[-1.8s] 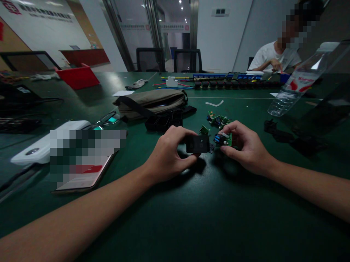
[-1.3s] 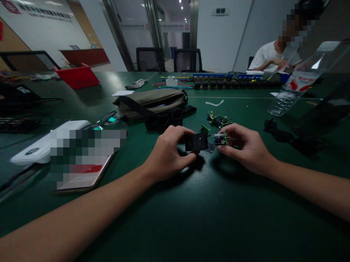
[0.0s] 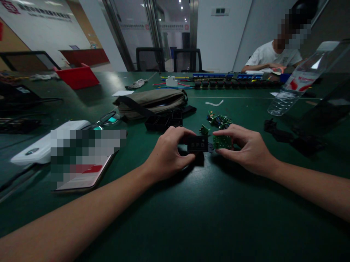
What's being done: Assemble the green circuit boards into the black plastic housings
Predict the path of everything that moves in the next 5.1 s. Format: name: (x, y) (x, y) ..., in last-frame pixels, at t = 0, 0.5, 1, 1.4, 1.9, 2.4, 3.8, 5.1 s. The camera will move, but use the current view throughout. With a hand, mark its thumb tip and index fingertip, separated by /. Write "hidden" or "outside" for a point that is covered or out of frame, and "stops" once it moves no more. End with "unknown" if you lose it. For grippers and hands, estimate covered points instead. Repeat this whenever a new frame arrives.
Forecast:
right hand: (217, 149)/(212, 136) (217, 150)/(212, 136) (216, 152)/(211, 139) (216, 155)/(211, 141) (216, 154)/(212, 141) (216, 154)/(213, 141) (219, 147)/(220, 132) (218, 152)/(219, 136)

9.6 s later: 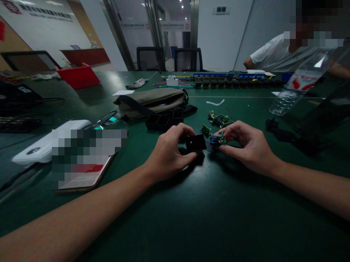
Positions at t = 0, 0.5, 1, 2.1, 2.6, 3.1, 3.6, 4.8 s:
green circuit board with blue USB ports: (218, 140) (218, 139) (219, 140) (216, 143) (216, 149) (217, 141) (217, 141) (216, 146)
right hand: (220, 148)/(224, 138) (220, 147)/(225, 137) (221, 147)/(225, 137) (217, 146)/(215, 139) (220, 156)/(213, 146) (220, 148)/(216, 139) (219, 149)/(217, 139) (218, 152)/(216, 145)

